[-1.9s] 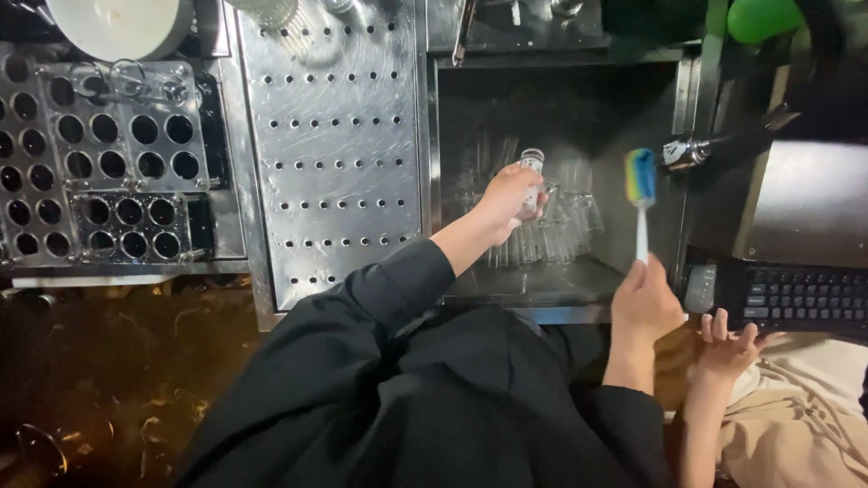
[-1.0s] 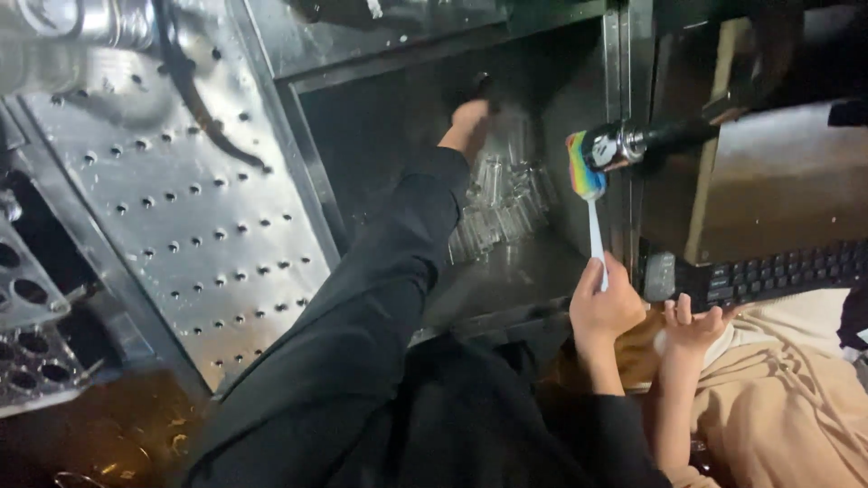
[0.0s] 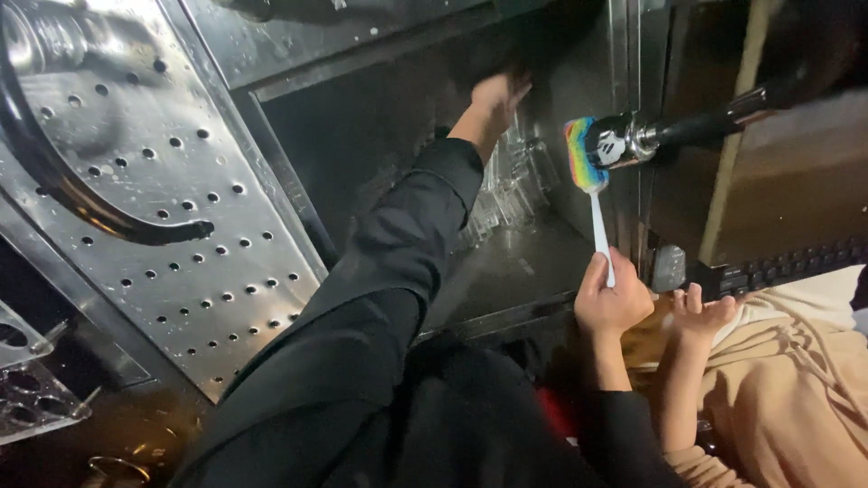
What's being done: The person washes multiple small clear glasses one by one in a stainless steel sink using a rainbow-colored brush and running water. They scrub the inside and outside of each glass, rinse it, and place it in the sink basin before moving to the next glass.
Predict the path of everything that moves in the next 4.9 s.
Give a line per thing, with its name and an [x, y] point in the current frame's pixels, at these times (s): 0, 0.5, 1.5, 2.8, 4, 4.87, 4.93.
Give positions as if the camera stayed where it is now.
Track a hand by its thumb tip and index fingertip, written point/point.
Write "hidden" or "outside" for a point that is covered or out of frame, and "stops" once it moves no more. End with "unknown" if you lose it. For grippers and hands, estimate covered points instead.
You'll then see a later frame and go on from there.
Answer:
rainbow sponge brush with white handle: [594, 192] [597, 191] [483, 260] [442, 249] [479, 208] [574, 169] [573, 167]
small clear shot glass: [515, 106] [512, 117] [388, 170] [376, 132] [437, 213] [426, 103] [421, 90]
left hand: [517, 108]/[531, 78] [519, 111]/[513, 116] [404, 179]/[361, 140] [363, 107]/[376, 101] [396, 171]/[448, 192] [447, 100]/[447, 108] [436, 83]/[431, 96]
right hand: [602, 257]/[609, 251] [604, 253]/[611, 250] [515, 320]/[518, 308] [478, 304]/[455, 305] [496, 278]/[502, 260] [583, 240]/[586, 228] [585, 239]/[589, 230]

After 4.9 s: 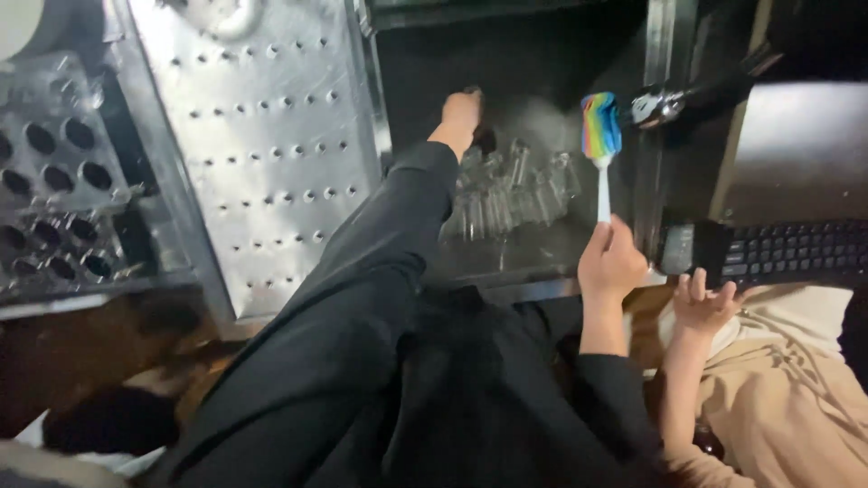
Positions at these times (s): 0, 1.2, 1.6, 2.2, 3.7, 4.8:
rainbow sponge brush with white handle: [604, 164] [602, 187] [598, 179] [609, 168] [541, 180] [537, 187]
small clear shot glass: hidden hidden hidden [546, 178] [525, 134] [528, 142]
left hand: [488, 102]/[480, 114] [545, 128]/[549, 129] [476, 136]/[471, 119] [543, 147]/[541, 157] [466, 142]/[476, 127] [548, 183]/[541, 191]
right hand: [607, 227]/[611, 222] [607, 238]/[606, 236] [600, 233]/[604, 231] [617, 229]/[616, 224] [680, 275]/[667, 268] [552, 236]/[536, 222]

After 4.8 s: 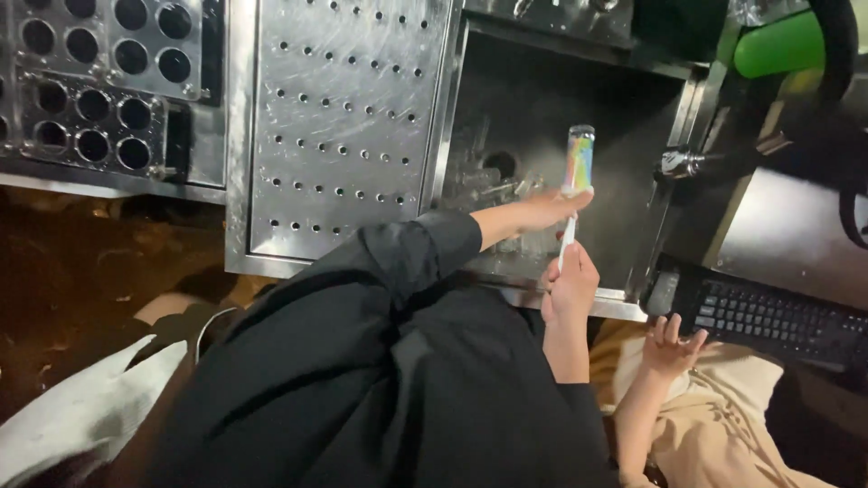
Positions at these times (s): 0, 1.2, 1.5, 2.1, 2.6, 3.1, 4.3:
rainbow sponge brush with white handle: [575, 201] [553, 186] [564, 213] [564, 191] [552, 187] [529, 223] [531, 173]
small clear shot glass: [579, 160] [553, 134] [524, 99] [547, 166] [534, 163] hidden [512, 134]
left hand: [593, 195]/[573, 208] [571, 115]/[549, 119] [544, 86]/[537, 96] [545, 133]/[560, 161] [566, 160]/[544, 160] [547, 146]/[528, 138] [529, 110]/[514, 126]
right hand: [578, 246]/[564, 231] [559, 250]/[540, 237] [562, 280]/[551, 261] [564, 247]/[563, 238] [538, 249]/[550, 225] [287, 16]/outside [529, 227]/[540, 193]

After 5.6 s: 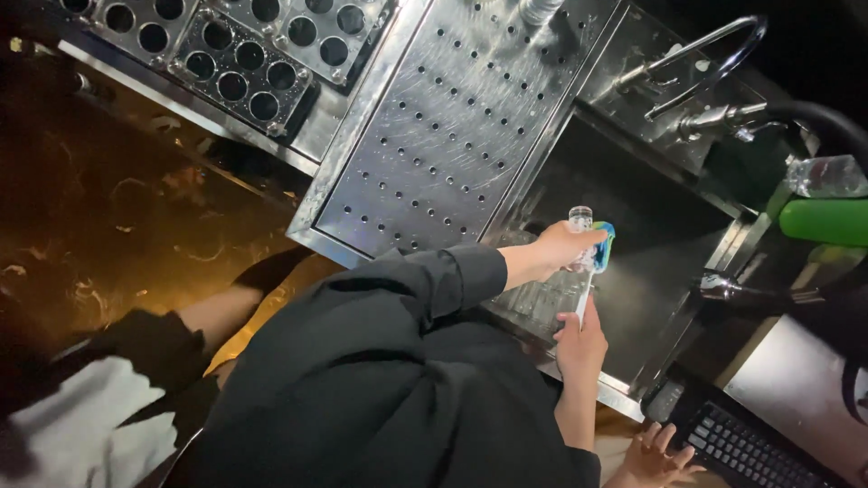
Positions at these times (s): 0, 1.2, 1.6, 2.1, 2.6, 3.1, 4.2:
rainbow sponge brush with white handle: [591, 274] [636, 300] [617, 304] [631, 309] [627, 305] [638, 295] [578, 226]
small clear shot glass: [579, 237] [560, 213] [542, 212] hidden hidden hidden hidden
small clear shot glass: hidden hidden hidden hidden [547, 217] [619, 228] [586, 179]
left hand: [613, 235]/[583, 238] [565, 223]/[558, 226] [549, 214]/[547, 218] [537, 215]/[533, 207] [553, 219]/[549, 211] [632, 242]/[616, 211] [602, 172]/[581, 152]
right hand: [575, 315]/[588, 296] [608, 334]/[626, 326] [598, 330]/[611, 325] [611, 334]/[621, 331] [607, 337]/[619, 332] [612, 326]/[624, 317] [564, 280]/[586, 268]

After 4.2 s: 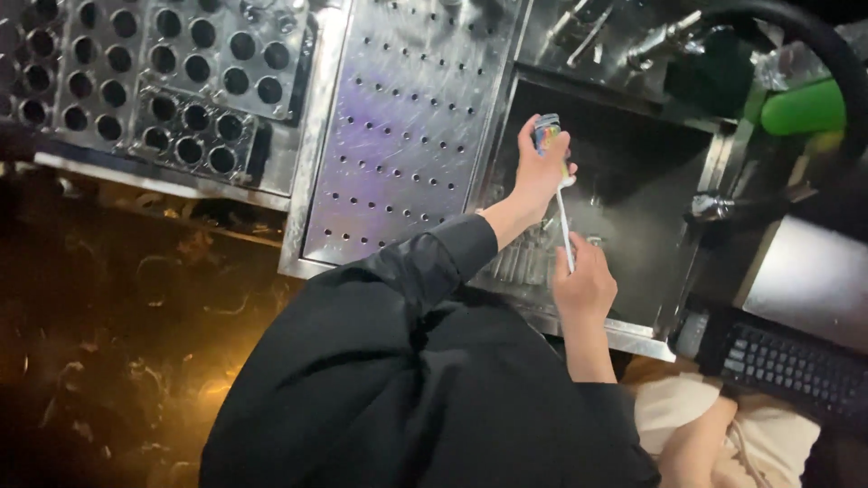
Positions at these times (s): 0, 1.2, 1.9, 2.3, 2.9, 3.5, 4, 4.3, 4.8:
rainbow sponge brush with white handle: [559, 194] [552, 216] [549, 213] [546, 228] [578, 224] [582, 222] [647, 241] [642, 249] [637, 260]
small clear shot glass: [552, 146] [550, 169] [547, 172] [529, 131] [552, 209] [552, 201] [543, 195] [521, 175] hidden
left hand: [564, 136]/[541, 122] [564, 154]/[555, 156] [569, 167]/[556, 168] [549, 126]/[544, 137] [556, 178]/[569, 196] [555, 167]/[567, 195] [554, 190]/[548, 193] [537, 165]/[524, 174] [564, 183]/[553, 198]
right hand: [559, 250]/[578, 232] [544, 262]/[563, 251] [555, 262]/[554, 255] [560, 283]/[543, 280] [578, 273]/[578, 266] [576, 277]/[579, 267] [640, 289]/[643, 285] [640, 295]/[640, 292] [636, 298]/[633, 299]

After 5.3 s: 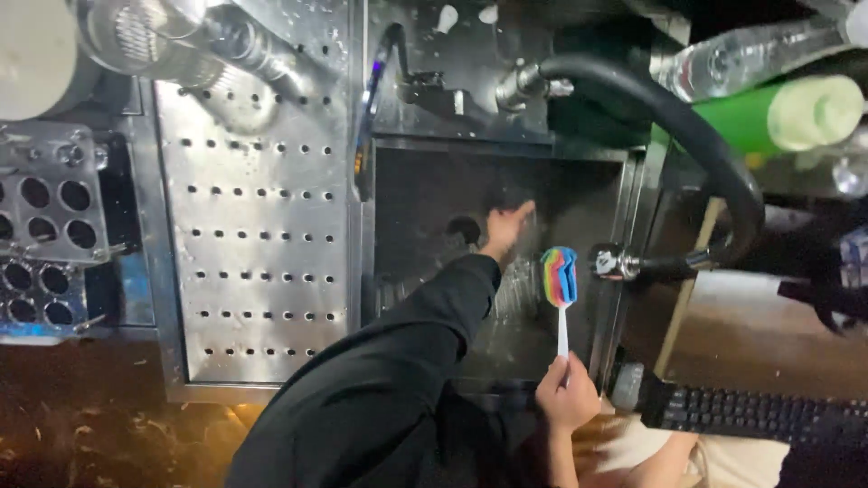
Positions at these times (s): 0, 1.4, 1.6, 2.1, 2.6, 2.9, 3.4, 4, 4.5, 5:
rainbow sponge brush with white handle: [562, 309] [563, 310] [569, 307] [577, 302] [477, 325] [454, 312] [462, 286] [471, 289] [465, 282] [466, 280]
small clear shot glass: hidden hidden hidden [526, 271] [404, 259] [413, 281] [430, 259] [459, 250] [455, 246] [450, 237]
left hand: [533, 203]/[518, 214] [539, 239]/[532, 242] [510, 269]/[511, 242] [521, 288]/[523, 263] [403, 253]/[392, 216] [412, 274]/[395, 245] [437, 255]/[422, 227] [473, 230]/[476, 246] [459, 224]/[462, 229] [454, 211]/[453, 220]
right hand: [563, 359]/[566, 354] [562, 361]/[571, 356] [568, 359]/[578, 357] [572, 354]/[578, 347] [498, 385]/[501, 368] [476, 365]/[478, 350] [483, 339]/[481, 324] [480, 337]/[474, 327] [486, 333]/[473, 317] [487, 347]/[484, 326]

